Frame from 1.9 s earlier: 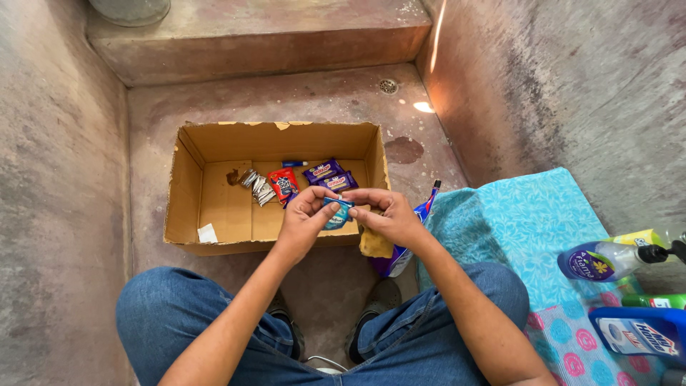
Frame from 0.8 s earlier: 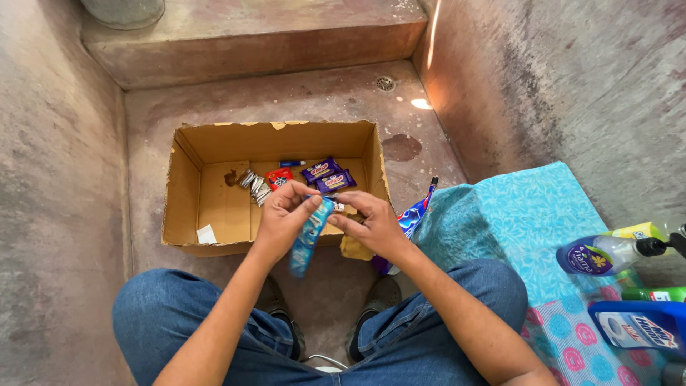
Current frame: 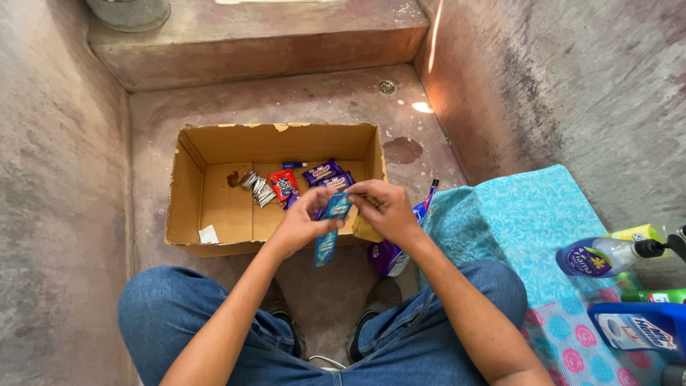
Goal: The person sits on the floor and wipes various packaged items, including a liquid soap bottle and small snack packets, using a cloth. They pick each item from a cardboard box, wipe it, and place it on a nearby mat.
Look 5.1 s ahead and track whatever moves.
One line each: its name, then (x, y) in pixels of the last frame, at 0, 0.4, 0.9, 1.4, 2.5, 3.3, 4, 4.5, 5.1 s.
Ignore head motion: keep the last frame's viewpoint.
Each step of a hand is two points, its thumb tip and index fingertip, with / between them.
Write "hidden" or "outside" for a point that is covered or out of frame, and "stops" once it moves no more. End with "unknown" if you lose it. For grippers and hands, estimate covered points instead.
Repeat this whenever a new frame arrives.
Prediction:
blue Comfort sachet strip: (331, 224) (342, 213) (353, 213) (341, 221) (357, 211) (347, 212) (348, 212) (355, 207) (385, 176)
mustard yellow wiping cloth: (368, 227) (383, 211) (389, 207) (375, 226) (389, 213) (378, 230) (374, 226) (381, 214) (413, 189)
left hand: (338, 223)/(334, 197) (342, 231)/(345, 227) (342, 248)/(354, 232) (338, 225)/(346, 223) (344, 248)/(349, 243) (323, 203)/(347, 203) (346, 230)/(351, 216) (348, 235)/(354, 224) (359, 196)/(363, 188)
right hand: (351, 199)/(351, 191) (374, 177)/(373, 173) (380, 175)/(380, 167) (355, 200)/(355, 192) (382, 177)/(379, 174) (363, 193)/(360, 189) (356, 193)/(354, 182) (370, 179)/(366, 172) (417, 155)/(411, 151)

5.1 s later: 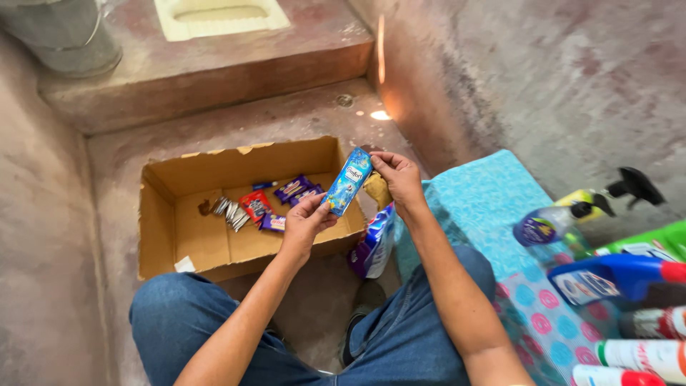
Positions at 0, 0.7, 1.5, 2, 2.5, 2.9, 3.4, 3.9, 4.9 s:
blue Comfort sachet strip: (348, 181) (515, 246) (494, 258) (492, 263) (509, 286) (511, 294) (511, 286) (511, 242) (491, 224)
mustard yellow wiping cloth: (376, 190) (543, 264) (511, 280) (506, 302) (517, 314) (525, 310) (526, 304) (532, 262) (499, 255)
left hand: (327, 203)/(330, 195) (489, 265)/(489, 252) (472, 264)/(472, 254) (469, 251)/(464, 241) (482, 281)/(485, 271) (490, 310)/(491, 292) (489, 300)/(487, 292) (488, 263)/(484, 252) (476, 234)/(480, 227)
right hand: (375, 158)/(370, 155) (557, 229)/(554, 223) (531, 254)/(531, 249) (530, 281)/(530, 279) (544, 300)/(546, 298) (550, 291)/(552, 285) (547, 282)/(552, 279) (550, 235)/(558, 230) (516, 238)/(514, 225)

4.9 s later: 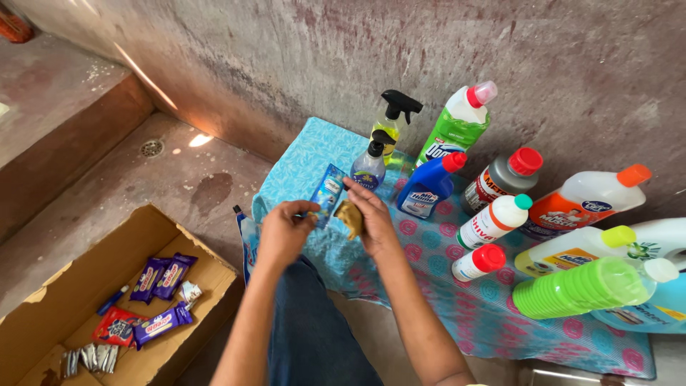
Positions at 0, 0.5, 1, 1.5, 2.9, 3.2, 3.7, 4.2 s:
blue Comfort sachet strip: (327, 195) (331, 175) (336, 180) (334, 178) (318, 196) stops
mustard yellow wiping cloth: (349, 218) (322, 203) (326, 214) (323, 237) (268, 218) (152, 228) (104, 304) (131, 295)
purple soap bar packet: (162, 325) (162, 325) (162, 325) (162, 325) (162, 325) (162, 325) (162, 325) (147, 326)
left hand: (314, 218)/(314, 209) (311, 206)/(312, 198) (319, 198)/(318, 183) (322, 195)/(316, 178) (251, 216)/(253, 203) (134, 248)/(106, 230) (82, 316)/(77, 312) (140, 325)/(124, 314)
right hand: (352, 195)/(346, 182) (328, 181)/(339, 171) (334, 196)/(348, 182) (324, 216)/(337, 189) (267, 213)/(273, 172) (151, 233)/(148, 223) (90, 307)/(89, 296) (127, 294)/(125, 285)

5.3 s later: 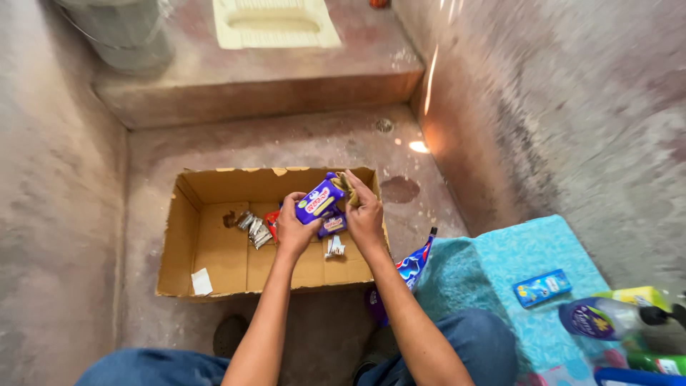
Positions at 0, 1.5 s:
mustard yellow wiping cloth: (347, 189) (511, 291)
purple soap bar packet: (319, 200) (461, 295)
left hand: (321, 218)/(304, 194) (465, 306)/(454, 280)
right hand: (348, 196)/(345, 173) (505, 297)/(514, 272)

